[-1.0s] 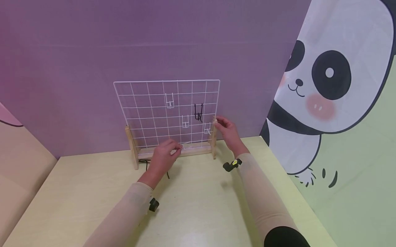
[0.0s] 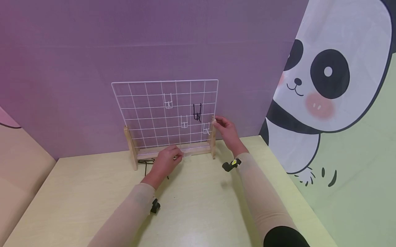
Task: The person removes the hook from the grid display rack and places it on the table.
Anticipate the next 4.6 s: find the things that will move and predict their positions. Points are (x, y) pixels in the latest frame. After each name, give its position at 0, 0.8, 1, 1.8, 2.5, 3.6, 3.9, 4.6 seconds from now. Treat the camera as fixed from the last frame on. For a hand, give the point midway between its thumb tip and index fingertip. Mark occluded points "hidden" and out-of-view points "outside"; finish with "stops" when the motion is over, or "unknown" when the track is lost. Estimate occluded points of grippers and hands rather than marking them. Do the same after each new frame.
left hand: (178, 155) (178, 158) (179, 159) (181, 162) (181, 162) (181, 163) (179, 161) (169, 152)

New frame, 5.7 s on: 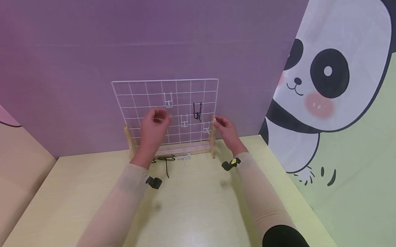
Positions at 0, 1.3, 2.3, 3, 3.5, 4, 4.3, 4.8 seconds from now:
white wire hook: (168, 101) (168, 100) (167, 98) (165, 105) (165, 112) (166, 119) (167, 123) (169, 129)
left hand: (165, 115) (167, 107) (164, 102) (160, 108) (160, 116) (160, 123) (161, 126) (163, 133)

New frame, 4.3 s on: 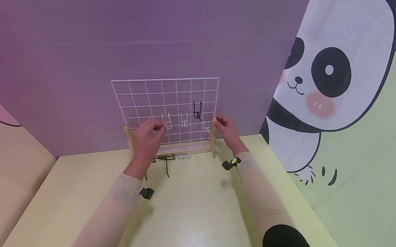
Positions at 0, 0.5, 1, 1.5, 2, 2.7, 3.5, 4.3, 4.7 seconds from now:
white wire hook: (167, 122) (169, 128) (172, 134) (174, 137) (177, 141) (188, 145) (194, 145) (200, 147) (201, 148)
left hand: (161, 126) (163, 132) (167, 137) (169, 140) (171, 143) (179, 146) (186, 146) (191, 149) (192, 150)

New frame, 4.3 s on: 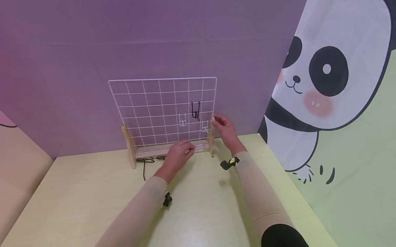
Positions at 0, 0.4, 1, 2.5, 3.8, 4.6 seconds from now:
white wire hook: (198, 147) (199, 147) (200, 150) (201, 154) (200, 155) (197, 156)
left hand: (189, 149) (190, 150) (191, 152) (194, 157) (194, 160) (189, 156)

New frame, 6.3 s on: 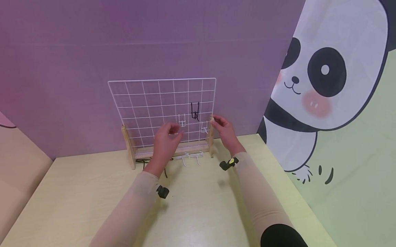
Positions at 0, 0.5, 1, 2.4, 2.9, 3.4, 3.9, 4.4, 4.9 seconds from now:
white wire hook: (182, 121) (182, 121) (182, 121) (181, 118) (179, 123) (173, 132) (168, 140) (162, 146) (157, 151)
left hand: (177, 130) (179, 128) (179, 128) (177, 123) (173, 128) (166, 137) (160, 144) (153, 150) (148, 155)

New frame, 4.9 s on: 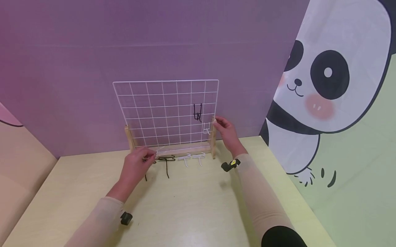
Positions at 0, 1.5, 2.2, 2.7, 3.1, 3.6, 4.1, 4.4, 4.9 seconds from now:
white wire hook: (159, 152) (157, 164) stops
left hand: (151, 155) (149, 163) (149, 165) (151, 168) (151, 169) (152, 171) (153, 173) (153, 173) (155, 168)

